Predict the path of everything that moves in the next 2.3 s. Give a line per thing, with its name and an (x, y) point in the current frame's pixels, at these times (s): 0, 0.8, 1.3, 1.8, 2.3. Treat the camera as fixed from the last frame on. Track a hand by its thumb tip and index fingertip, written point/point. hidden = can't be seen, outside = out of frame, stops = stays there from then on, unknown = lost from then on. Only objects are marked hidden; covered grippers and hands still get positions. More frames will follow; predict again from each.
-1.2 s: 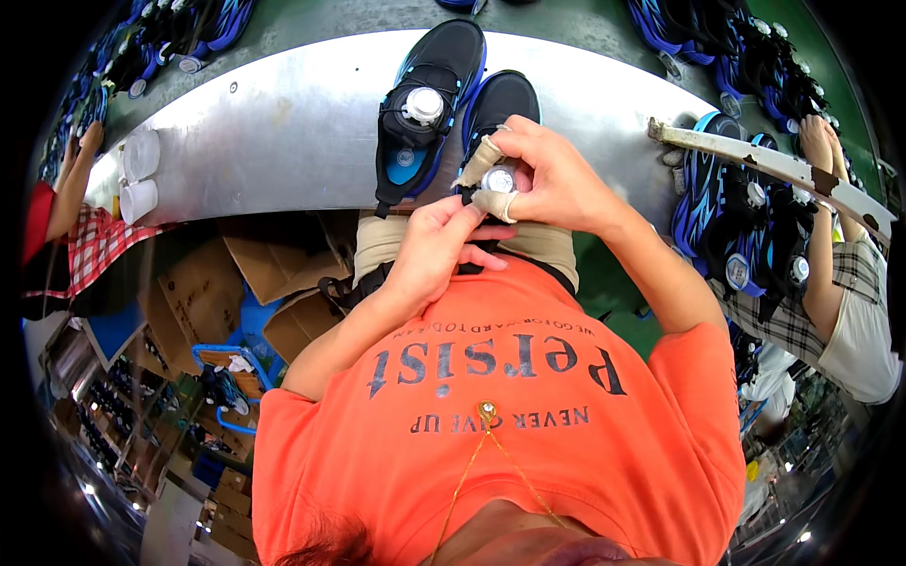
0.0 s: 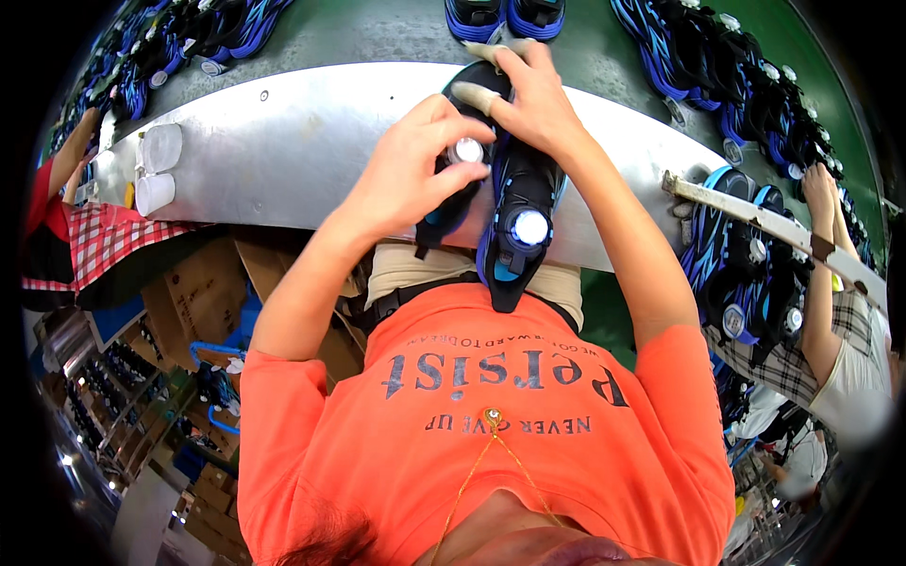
left hand: (475, 172)/(481, 136) (482, 194)/(477, 143) (411, 176)/(413, 190) (445, 189)/(475, 203) (447, 192)/(474, 195)
right hand: (465, 98)/(477, 54) (440, 106)/(440, 80) (479, 146)/(453, 114) (475, 176)/(462, 141) (472, 193)/(451, 170)

